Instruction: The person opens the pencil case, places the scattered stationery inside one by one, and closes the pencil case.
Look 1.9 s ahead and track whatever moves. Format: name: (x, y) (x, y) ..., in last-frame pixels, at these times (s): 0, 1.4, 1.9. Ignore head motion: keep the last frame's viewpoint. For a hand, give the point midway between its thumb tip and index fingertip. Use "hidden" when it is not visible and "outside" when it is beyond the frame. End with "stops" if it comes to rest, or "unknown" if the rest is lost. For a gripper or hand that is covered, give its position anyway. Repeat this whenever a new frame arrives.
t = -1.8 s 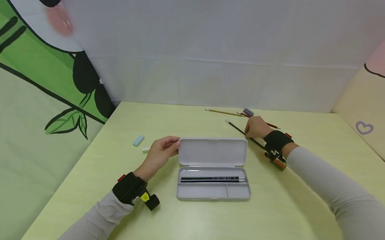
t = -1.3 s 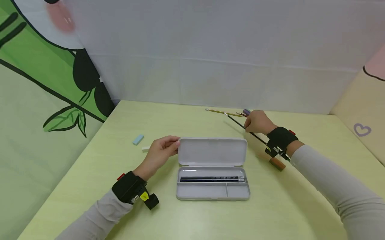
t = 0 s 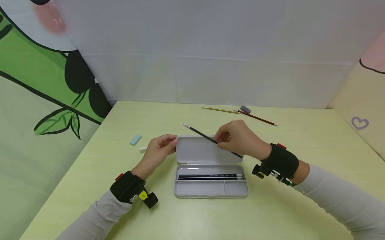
black pencil: (213, 141) (211, 173) hidden
right hand: (212, 143) (209, 172) unknown

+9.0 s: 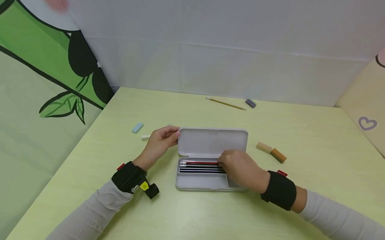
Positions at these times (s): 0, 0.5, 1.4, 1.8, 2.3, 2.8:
right hand: (214, 164) (227, 118) (225, 107) (230, 111) (231, 111) unknown

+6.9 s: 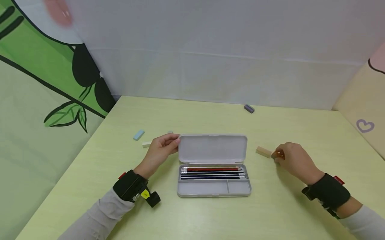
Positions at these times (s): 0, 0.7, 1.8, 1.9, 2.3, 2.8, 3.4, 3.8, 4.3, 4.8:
orange-brown eraser: (279, 155) (278, 156) (245, 165) (237, 166) (215, 169) (192, 182) (178, 185) (177, 186) (177, 185) (182, 188)
right hand: (268, 158) (268, 158) (234, 168) (227, 169) (206, 173) (186, 183) (172, 187) (171, 186) (171, 187) (183, 184)

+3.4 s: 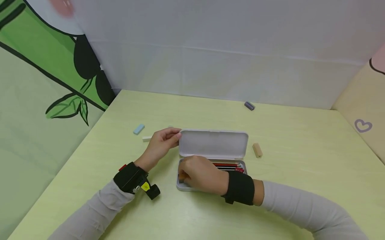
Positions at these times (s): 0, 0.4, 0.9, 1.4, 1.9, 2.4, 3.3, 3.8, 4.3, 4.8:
tan eraser: (257, 150) (257, 150) (257, 150) (257, 150) hidden hidden (256, 146) (238, 145) (213, 168) (202, 182)
right hand: (177, 178) (175, 177) (175, 178) (188, 175) (222, 156) (241, 143) (249, 142) (229, 145) (205, 168) (193, 181)

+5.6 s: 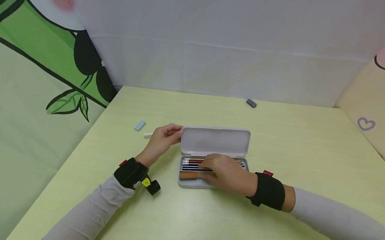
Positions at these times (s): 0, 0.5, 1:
left hand: (178, 131) (179, 140) (179, 141)
right hand: (195, 171) (235, 102) (252, 89)

